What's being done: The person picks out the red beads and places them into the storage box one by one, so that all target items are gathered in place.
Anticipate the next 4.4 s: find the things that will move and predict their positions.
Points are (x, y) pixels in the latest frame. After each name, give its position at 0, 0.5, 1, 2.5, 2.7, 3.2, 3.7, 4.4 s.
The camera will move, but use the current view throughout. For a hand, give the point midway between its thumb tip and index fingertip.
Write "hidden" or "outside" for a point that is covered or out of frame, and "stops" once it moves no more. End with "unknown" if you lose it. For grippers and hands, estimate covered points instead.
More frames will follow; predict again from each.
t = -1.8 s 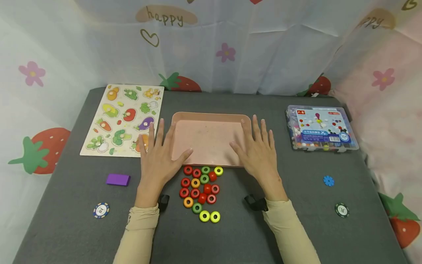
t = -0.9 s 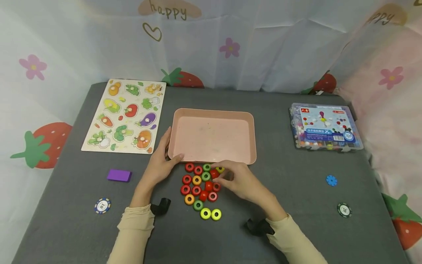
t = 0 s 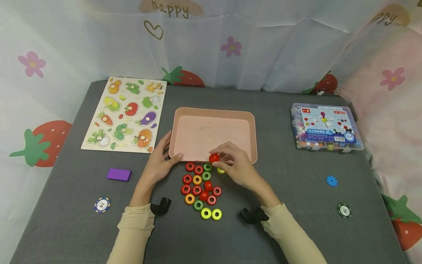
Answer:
red ring bead: (214, 158) (206, 146) (204, 146) (200, 144) stops
red ring bead: (208, 186) (208, 186) (208, 186) (208, 184) (210, 170) (216, 148) (203, 149) (203, 149)
right hand: (209, 158) (203, 146) (205, 145) (204, 182) (206, 169) (212, 147) (207, 148) (192, 187)

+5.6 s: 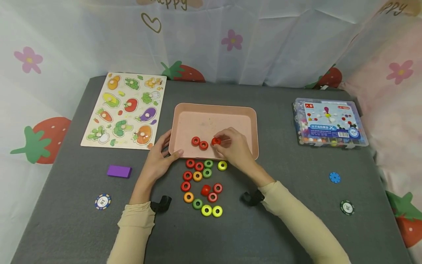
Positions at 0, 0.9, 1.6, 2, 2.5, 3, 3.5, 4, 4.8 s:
red ring bead: (216, 142) (204, 136) stops
red ring bead: (206, 190) (206, 190) (205, 189) (206, 164) (216, 141) (209, 141) stops
red ring bead: (187, 175) (187, 175) (187, 175) (187, 175) (187, 175) (187, 175) (187, 175) (188, 177) (215, 140)
right hand: (212, 141) (203, 161) (200, 188) (203, 164) (212, 142) (210, 143) (192, 168) (187, 174) (212, 141)

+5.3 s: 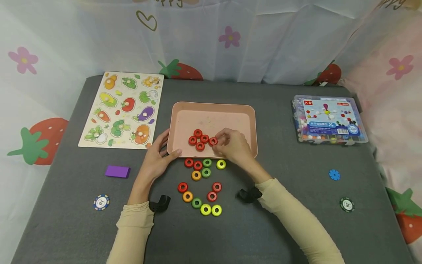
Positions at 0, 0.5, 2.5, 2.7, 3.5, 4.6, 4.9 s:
red ring bead: (216, 187) (216, 187) (214, 137) stops
red ring bead: (198, 166) (198, 166) (198, 166) (198, 166) (194, 172) (192, 172) (195, 179)
right hand: (212, 142) (208, 154) (207, 144) (202, 155) (194, 170) (191, 173) (195, 180)

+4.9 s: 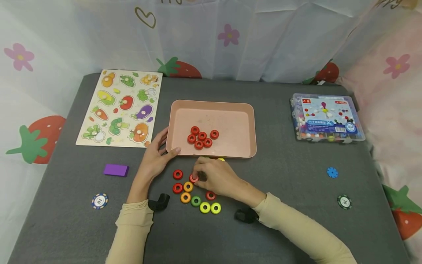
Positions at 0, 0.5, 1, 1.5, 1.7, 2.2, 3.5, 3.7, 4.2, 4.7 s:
red ring bead: (194, 177) (206, 154) (221, 141) (199, 122) stops
red ring bead: (210, 195) (210, 195) (210, 195) (210, 195) (210, 195) (211, 195) (207, 128) stops
right hand: (194, 178) (204, 154) (218, 141) (215, 143) (211, 156) (208, 193) (214, 141) (205, 151) (180, 177) (178, 179)

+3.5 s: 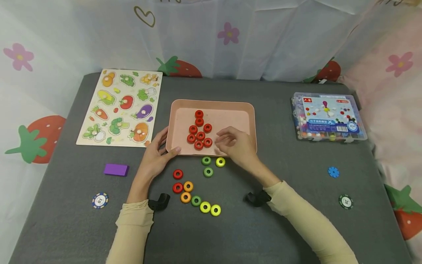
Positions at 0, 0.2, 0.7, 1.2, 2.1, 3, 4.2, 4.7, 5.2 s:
red ring bead: (177, 174) (177, 174) (177, 174) (176, 179) (189, 183) (215, 132) (209, 135) stops
red ring bead: (177, 188) (177, 188) (177, 188) (177, 188) (177, 188) (177, 188) (177, 189) (183, 178) (214, 137)
right hand: (214, 140) (205, 151) (180, 177) (178, 178) (185, 181) (209, 133) (176, 185) (181, 176) (209, 139)

